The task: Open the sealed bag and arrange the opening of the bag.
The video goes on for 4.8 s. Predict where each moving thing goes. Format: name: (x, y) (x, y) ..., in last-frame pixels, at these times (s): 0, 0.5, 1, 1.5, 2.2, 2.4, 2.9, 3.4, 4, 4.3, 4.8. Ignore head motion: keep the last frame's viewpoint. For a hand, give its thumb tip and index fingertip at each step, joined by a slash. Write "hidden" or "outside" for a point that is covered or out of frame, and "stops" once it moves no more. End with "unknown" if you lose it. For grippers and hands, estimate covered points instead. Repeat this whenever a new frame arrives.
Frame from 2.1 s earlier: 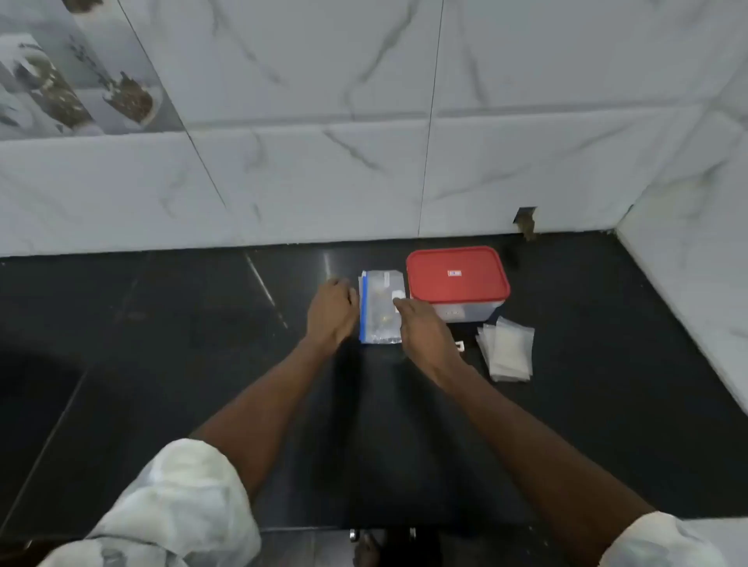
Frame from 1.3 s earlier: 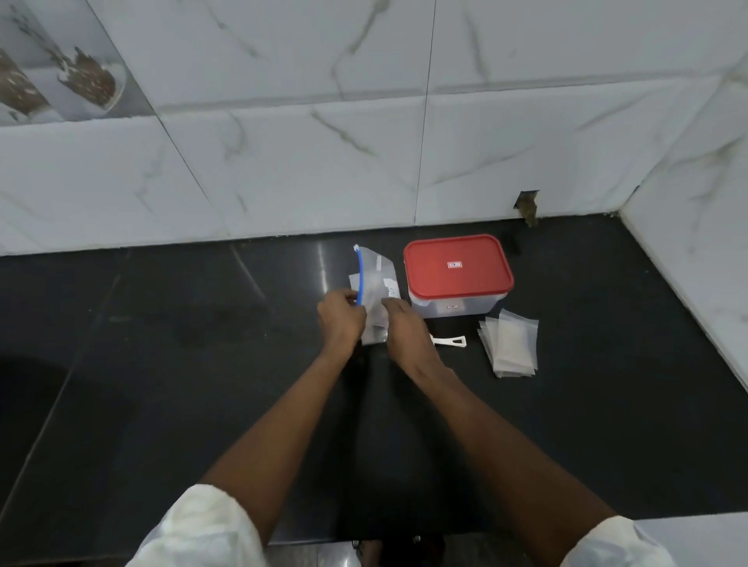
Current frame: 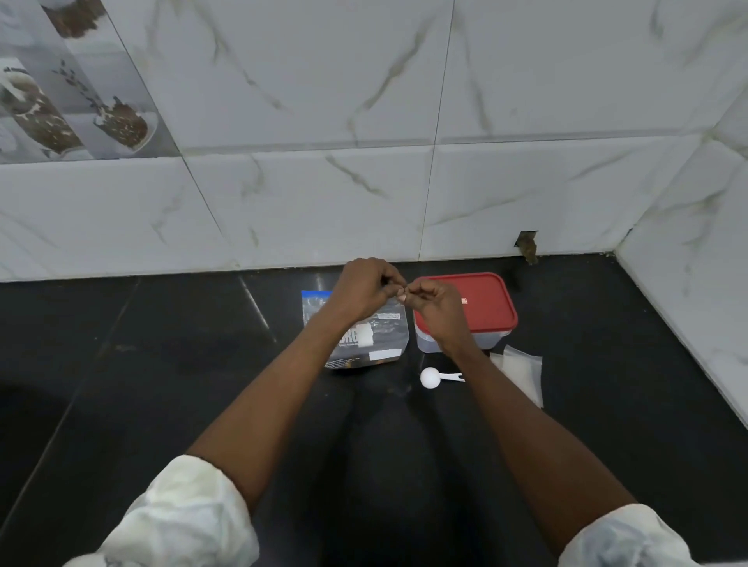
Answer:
clear zip bag with blue seal: (360, 332) (366, 332) (356, 332) (359, 339) (362, 338) (364, 341) (366, 348) (363, 361) stops
left hand: (399, 288)/(403, 282) (342, 295)/(349, 282) (341, 298)/(351, 293) (353, 299)/(358, 298) (335, 326)/(323, 323) (327, 324)/(331, 318) (334, 342)/(342, 337) (334, 352)/(346, 345) (342, 335)/(341, 340) (351, 361)/(342, 334) (336, 346)/(335, 351)
right hand: (401, 297)/(400, 297) (415, 299)/(414, 294) (404, 294)/(401, 290) (396, 304)/(397, 300) (417, 302)/(411, 298) (410, 303)/(398, 299) (398, 344)/(390, 346) (396, 356)/(381, 351) (388, 327)/(384, 333) (373, 356)/(386, 327) (388, 346)/(394, 343)

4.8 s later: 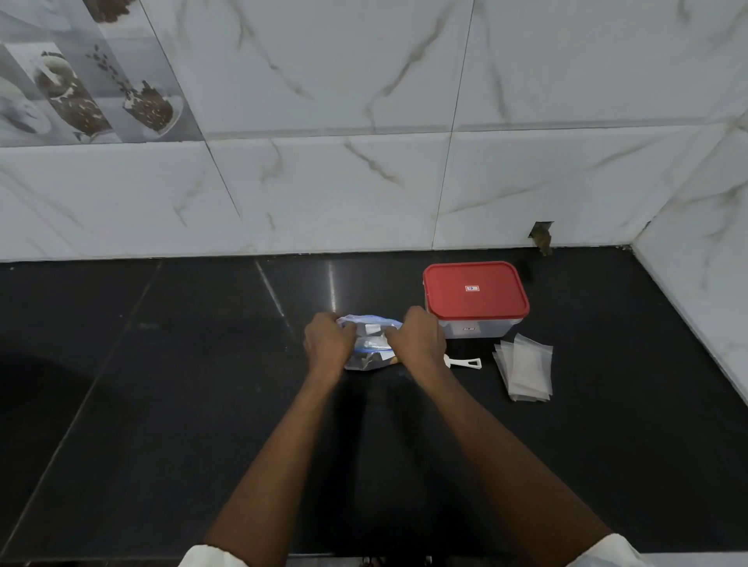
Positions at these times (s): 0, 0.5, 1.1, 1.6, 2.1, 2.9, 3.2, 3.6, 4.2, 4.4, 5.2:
clear zip bag with blue seal: (370, 343) (369, 345) (374, 347) (377, 345) (384, 345) (379, 357) (381, 356) (372, 363) (378, 363) stops
left hand: (349, 327)/(348, 332) (341, 341)/(343, 345) (353, 337)/(343, 342) (357, 332)/(356, 332) (364, 345)/(373, 336) (364, 351)/(374, 350) (360, 344)/(369, 343) (348, 345)/(372, 353) (364, 366)/(353, 334) (356, 363)/(355, 345) (361, 367)/(351, 356)
right hand: (400, 329)/(406, 327) (404, 331)/(405, 327) (411, 328)/(416, 319) (421, 328)/(414, 323) (416, 333)/(409, 325) (403, 352)/(390, 344) (403, 339)/(387, 340) (400, 331)/(385, 344) (390, 354)/(392, 349) (409, 348)/(412, 347) (408, 356)/(412, 347)

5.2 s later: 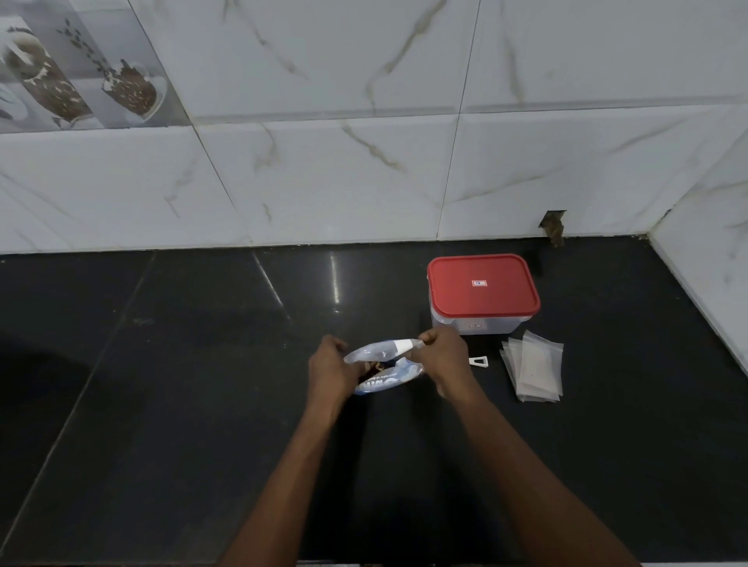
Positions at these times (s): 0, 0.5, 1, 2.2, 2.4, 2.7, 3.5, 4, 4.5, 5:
left hand: (362, 367)/(351, 355) (358, 369)/(364, 367) (360, 365)/(373, 363) (358, 362)/(367, 366) (348, 365)/(352, 363) (361, 369)/(354, 345) (365, 372)/(374, 350) (375, 362)/(377, 343) (355, 371)/(364, 355) (359, 377)/(368, 360)
right hand: (411, 355)/(416, 346) (407, 360)/(401, 353) (410, 368)/(402, 355) (411, 360)/(406, 365) (413, 364)/(406, 348) (419, 377)/(392, 364) (406, 376)/(395, 348) (395, 384)/(392, 346) (409, 375)/(389, 346) (404, 365)/(392, 355)

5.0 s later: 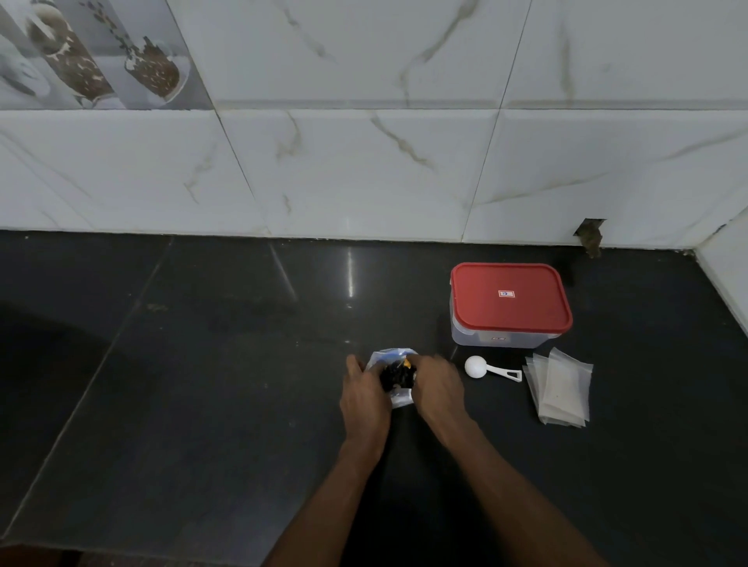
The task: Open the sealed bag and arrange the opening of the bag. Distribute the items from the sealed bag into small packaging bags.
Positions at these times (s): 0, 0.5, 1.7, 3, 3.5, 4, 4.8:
small clear packaging bag: (567, 385) (567, 385) (567, 385) (567, 385) (567, 385) (572, 368) (530, 363)
left hand: (372, 384)/(382, 367) (388, 384)/(386, 369) (391, 387)/(389, 362) (378, 372)/(386, 353) (395, 389)/(391, 347) (376, 361)/(377, 343) (505, 374)/(514, 381)
right hand: (419, 374)/(407, 362) (417, 378)/(405, 351) (427, 375)/(427, 370) (425, 372)/(417, 359) (415, 384)/(408, 353) (544, 379)/(538, 384) (570, 367)/(574, 376)

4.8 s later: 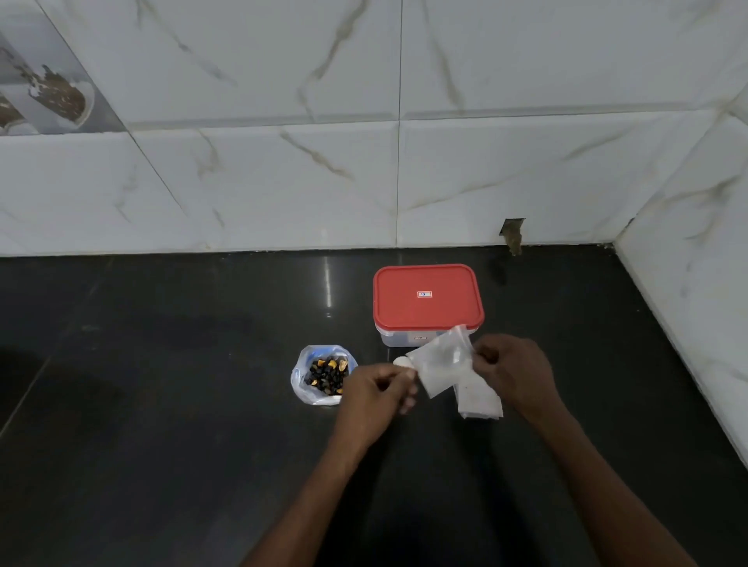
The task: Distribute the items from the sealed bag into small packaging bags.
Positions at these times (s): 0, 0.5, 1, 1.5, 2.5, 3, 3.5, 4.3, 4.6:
white plastic measuring spoon: (403, 364) (403, 364) hidden hidden (339, 356) (337, 361) (334, 363) (345, 359) (322, 352)
small clear packaging bag: (443, 360) (394, 400) (378, 382) (347, 376) (278, 372) (282, 387) (292, 392) (296, 389) (297, 385)
left hand: (409, 371)/(418, 378) (388, 392)/(395, 392) (370, 372)/(364, 342) (354, 378)/(349, 347) (283, 365)/(293, 358) (294, 377)/(293, 371) (304, 381)/(299, 372) (312, 385)/(292, 361) (317, 381)/(300, 348)
right hand: (474, 361)/(476, 370) (401, 403)/(402, 415) (392, 366)/(393, 365) (366, 354)/(361, 356) (354, 387)/(357, 381) (346, 376)/(349, 366) (341, 368)/(347, 371) (362, 363)/(359, 374) (338, 358)/(333, 370)

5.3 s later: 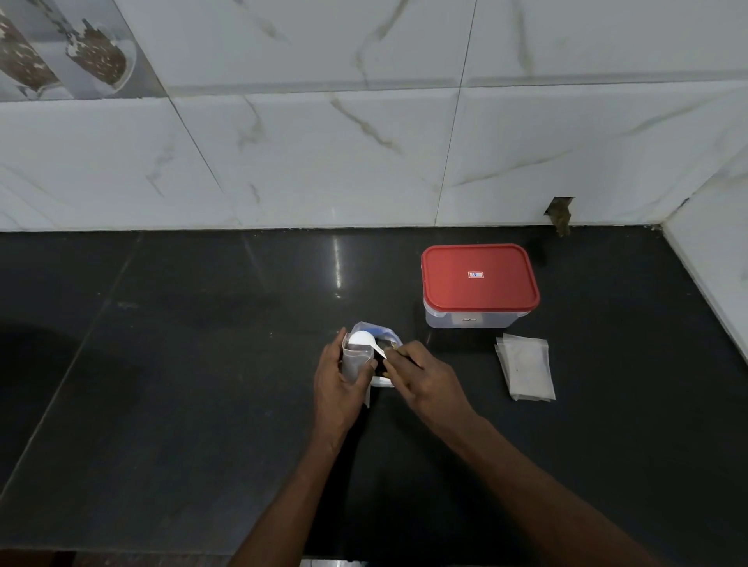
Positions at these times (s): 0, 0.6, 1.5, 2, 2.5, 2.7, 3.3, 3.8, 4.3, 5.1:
white plastic measuring spoon: (369, 343) (369, 336) (384, 344) (388, 343) (386, 341) (387, 343) (388, 327) (365, 349) (390, 342) (395, 348)
left hand: (374, 360)/(346, 330) (363, 366)/(348, 342) (371, 366)/(355, 342) (371, 366)/(355, 341) (371, 366)/(355, 341) (370, 364)/(354, 340) (372, 367)/(354, 340) (374, 369)/(353, 343) stops
right hand: (391, 365)/(387, 354) (395, 385)/(385, 360) (397, 359)/(398, 351) (400, 354)/(400, 354) (393, 360)/(392, 350) (400, 348)/(399, 358) (409, 333)/(402, 339) (387, 374)/(383, 357) (400, 383)/(402, 373) (414, 350)/(414, 362)

